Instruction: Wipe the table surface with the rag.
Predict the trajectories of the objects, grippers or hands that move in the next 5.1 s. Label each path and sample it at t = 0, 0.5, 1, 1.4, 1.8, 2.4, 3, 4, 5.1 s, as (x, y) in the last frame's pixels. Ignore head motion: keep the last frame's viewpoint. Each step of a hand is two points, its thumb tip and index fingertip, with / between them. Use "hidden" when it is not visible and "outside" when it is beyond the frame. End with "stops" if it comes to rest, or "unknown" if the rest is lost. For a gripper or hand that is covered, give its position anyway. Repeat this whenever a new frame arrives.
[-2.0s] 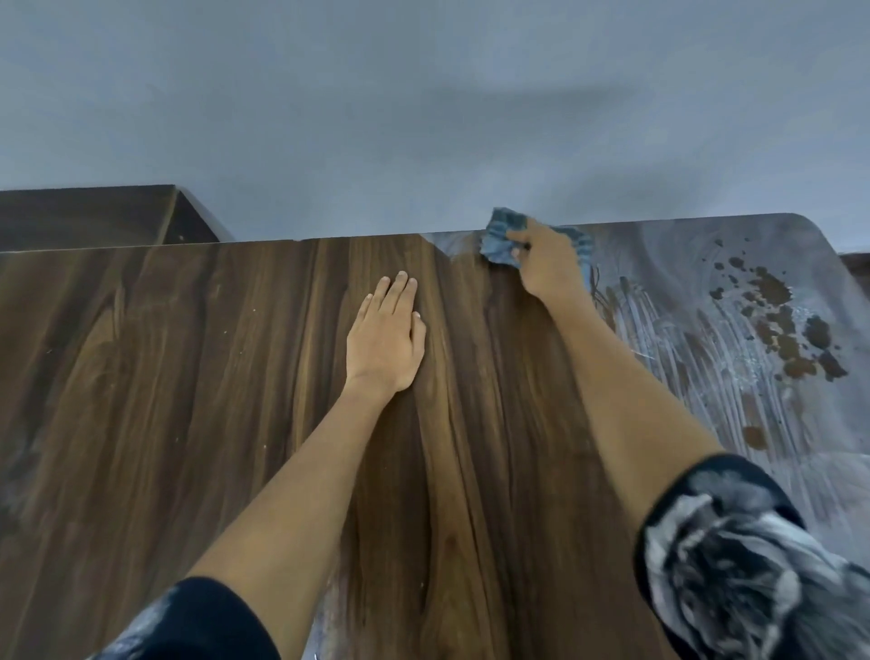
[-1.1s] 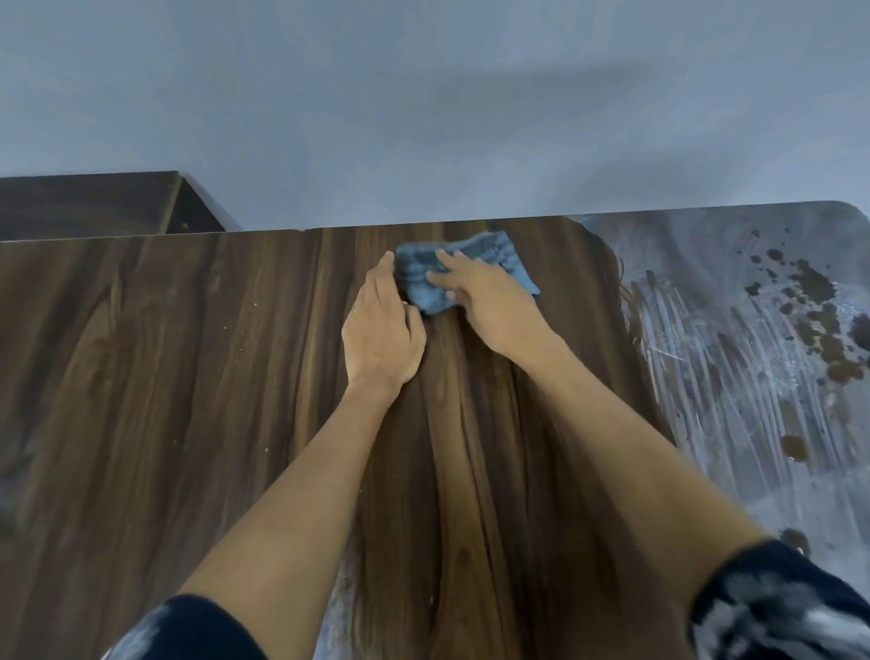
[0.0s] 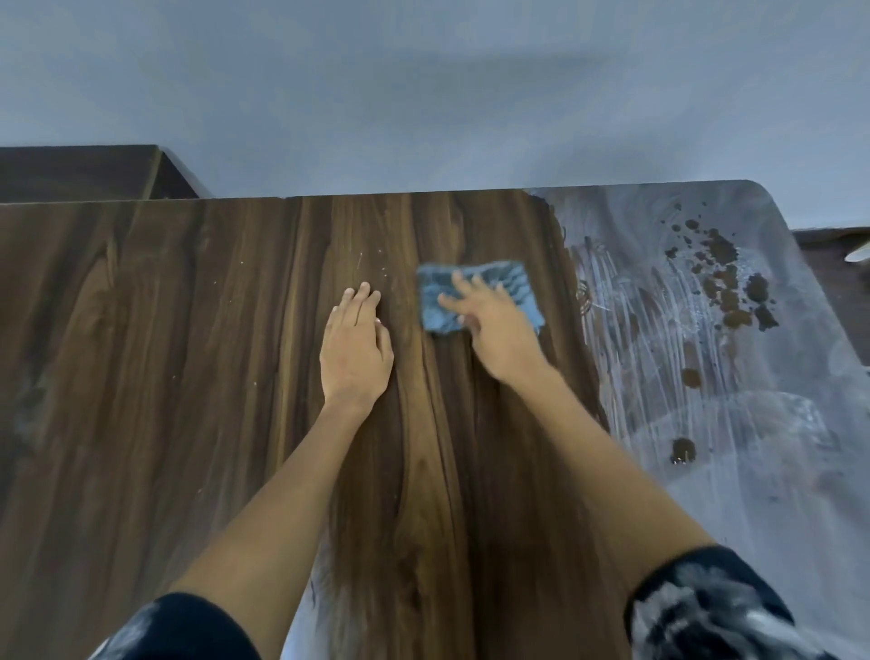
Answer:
blue checked rag: (477, 297) (528, 364) (575, 476) outside outside outside outside (619, 376) (575, 195)
left hand: (374, 318)/(372, 292) (374, 409)/(370, 376) (377, 520)/(374, 476) (383, 599)/(384, 548) (388, 622)/(387, 565) (404, 659)/(421, 591) outside/(508, 617) (560, 404)/(544, 363) (545, 247)/(522, 208)
right hand: (471, 312)/(445, 289) (516, 378)/(490, 353) (566, 495)/(541, 464) outside outside/(474, 650) outside outside (629, 399)/(591, 370) (567, 196)/(549, 180)

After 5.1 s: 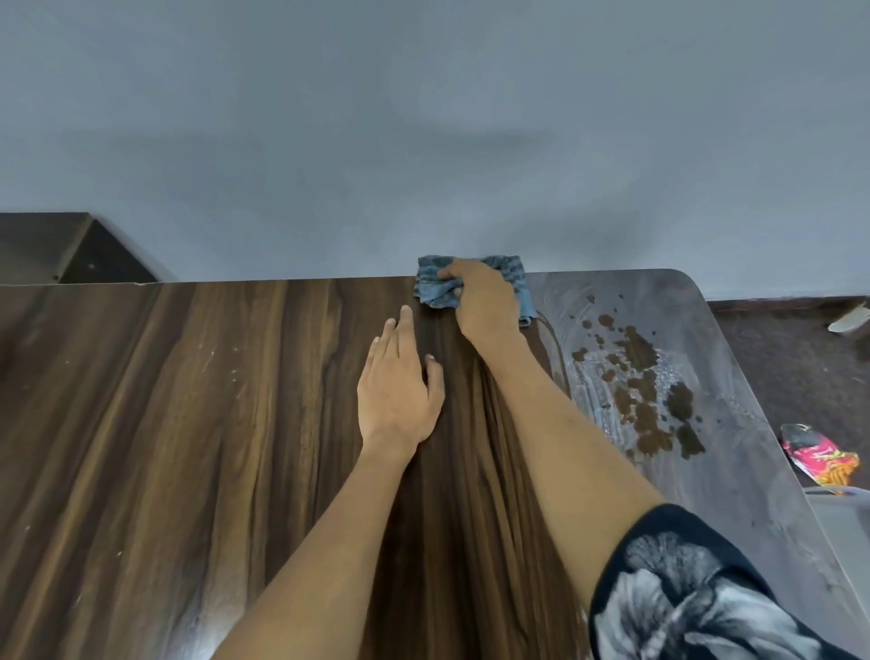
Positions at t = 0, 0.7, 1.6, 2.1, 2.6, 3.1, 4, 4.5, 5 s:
blue checked rag: (473, 286) (456, 298) (537, 371) (534, 454) (553, 630) outside outside outside outside
left hand: (426, 349)/(400, 304) (409, 350)/(385, 301) (384, 430)/(367, 377) (389, 518)/(388, 474) outside/(371, 607) outside outside outside outside
right hand: (462, 287)/(445, 268) (451, 316)/(417, 280) (542, 395)/(503, 355) (556, 480)/(507, 430) outside/(518, 615) outside outside outside outside

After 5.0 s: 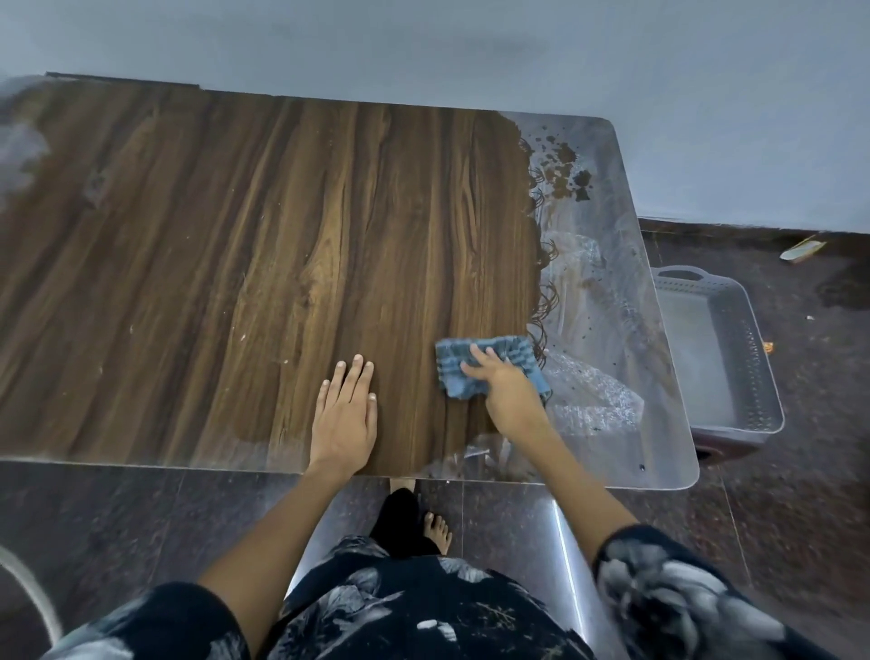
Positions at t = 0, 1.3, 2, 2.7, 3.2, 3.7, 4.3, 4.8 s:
blue checked rag: (489, 367) (496, 405) (511, 357) (533, 233) (536, 170) (533, 123) (553, 130) (564, 144)
left hand: (369, 392)/(365, 364) (380, 408)/(386, 371) (429, 364)/(436, 332) (494, 241)/(489, 218) (501, 182)/(494, 161) (502, 151)/(491, 129) (487, 149)/(482, 135) (484, 153)/(484, 142)
right hand: (505, 391)/(463, 353) (494, 426)/(472, 391) (506, 371)/(489, 343) (541, 244)/(516, 228) (539, 183)/(520, 167) (534, 132)/(518, 120) (557, 143)/(537, 123) (569, 160)/(549, 138)

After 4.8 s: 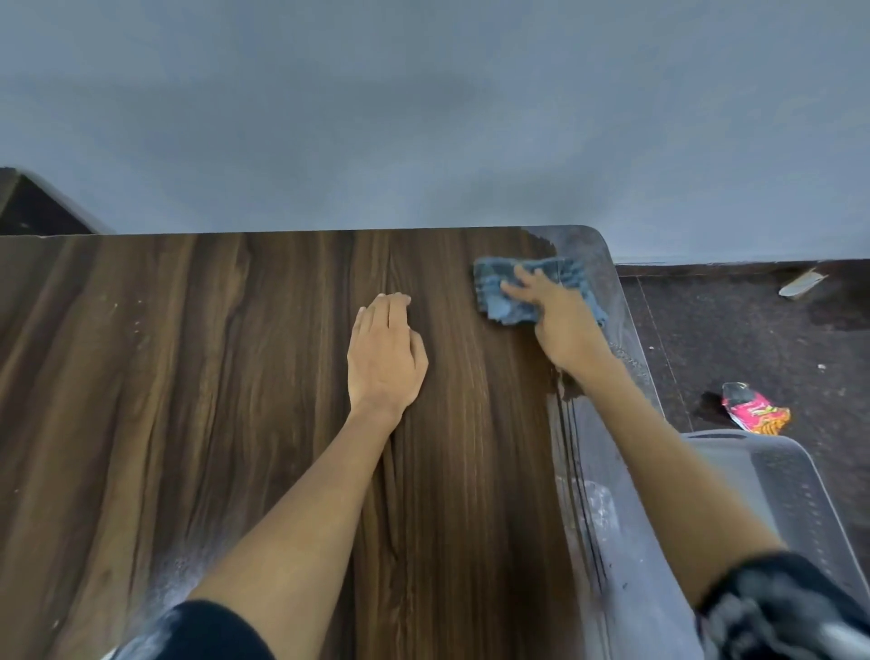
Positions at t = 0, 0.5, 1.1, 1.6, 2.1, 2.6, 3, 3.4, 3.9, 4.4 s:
blue checked rag: (534, 290) (538, 345) (549, 367) (541, 435) (553, 505) (532, 619) (487, 610) (538, 585) (543, 634) outside
left hand: (404, 326)/(403, 301) (402, 351)/(402, 325) (403, 421)/(399, 385) (401, 496)/(394, 447) (391, 554)/(388, 499) (378, 641)/(378, 565) outside/(368, 606) outside/(362, 634) outside outside
right hand: (544, 314)/(509, 279) (558, 379)/(511, 335) (557, 397)/(514, 354) (561, 465)/(511, 423) (573, 542)/(518, 497) (560, 655)/(504, 615) (495, 645)/(444, 602) (541, 620)/(492, 567) outside/(495, 608) outside/(529, 640)

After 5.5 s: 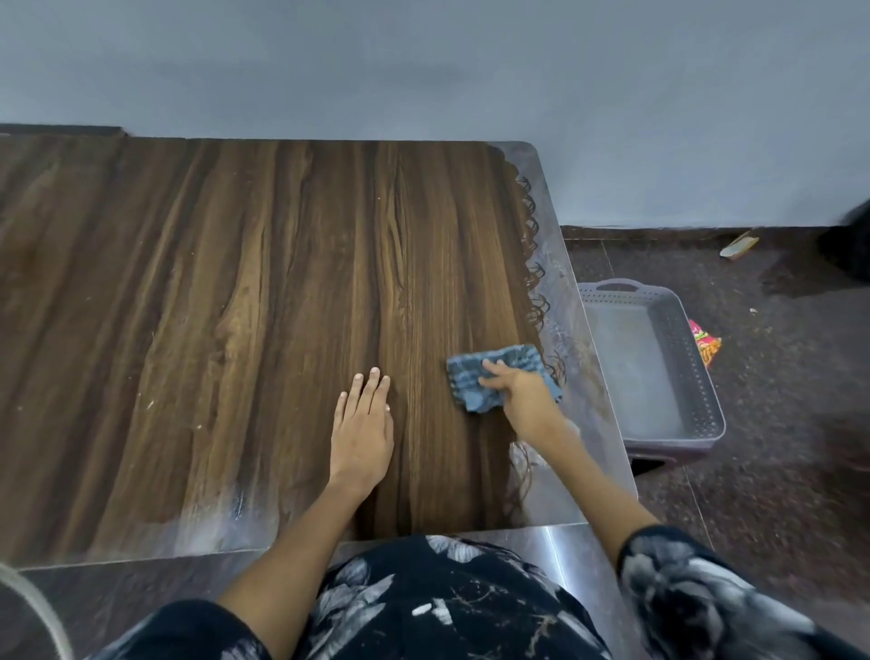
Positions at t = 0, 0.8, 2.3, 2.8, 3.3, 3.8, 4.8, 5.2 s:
blue checked rag: (500, 377) (470, 454) (525, 413) (535, 244) (518, 171) (508, 143) (528, 170) (517, 211)
left hand: (381, 403)/(381, 374) (373, 463)/(377, 428) (468, 370)/(463, 343) (496, 264)/(480, 240) (492, 191)/(473, 169) (494, 179)/(473, 157) (466, 187)/(463, 168) (462, 216)/(456, 193)
right hand: (500, 397)/(481, 380) (475, 476)/(446, 449) (530, 442)/(506, 417) (533, 253)/(515, 232) (515, 181)/(501, 162) (500, 147)/(486, 126) (537, 184)/(514, 159) (525, 227)/(496, 200)

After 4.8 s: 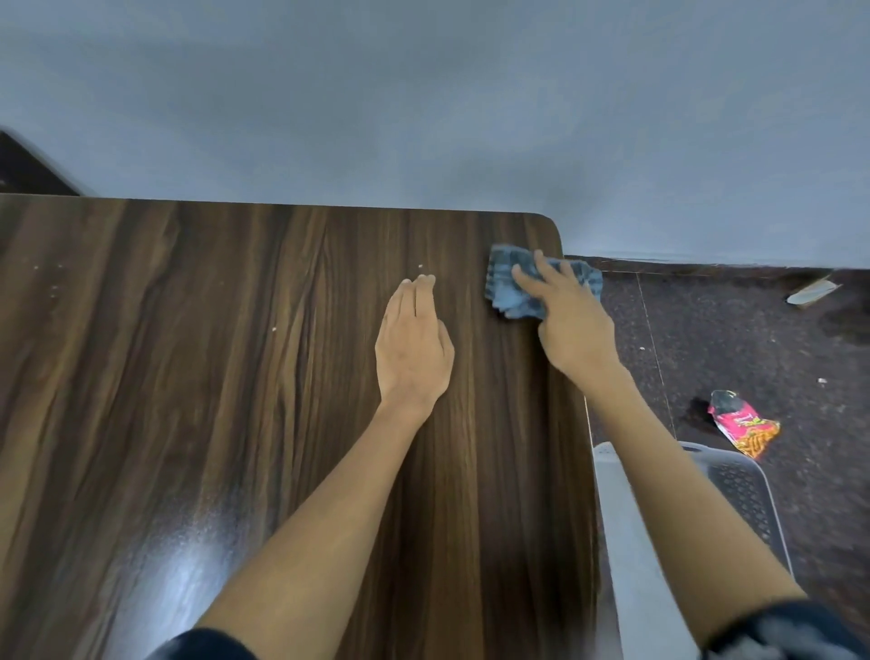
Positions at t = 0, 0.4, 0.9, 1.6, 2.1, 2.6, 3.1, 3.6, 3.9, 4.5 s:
blue checked rag: (541, 283) (512, 376) (487, 420) (531, 573) outside outside outside outside outside outside
left hand: (428, 315)/(426, 277) (414, 376)/(408, 331) (388, 459)/(386, 407) (357, 576)/(357, 515) (342, 641)/(342, 573) outside/(331, 611) outside/(321, 657) outside outside outside
right hand: (554, 310)/(518, 261) (524, 406)/(476, 354) (496, 442)/(447, 395) (555, 608)/(499, 550) outside/(508, 637) outside outside outside outside outside

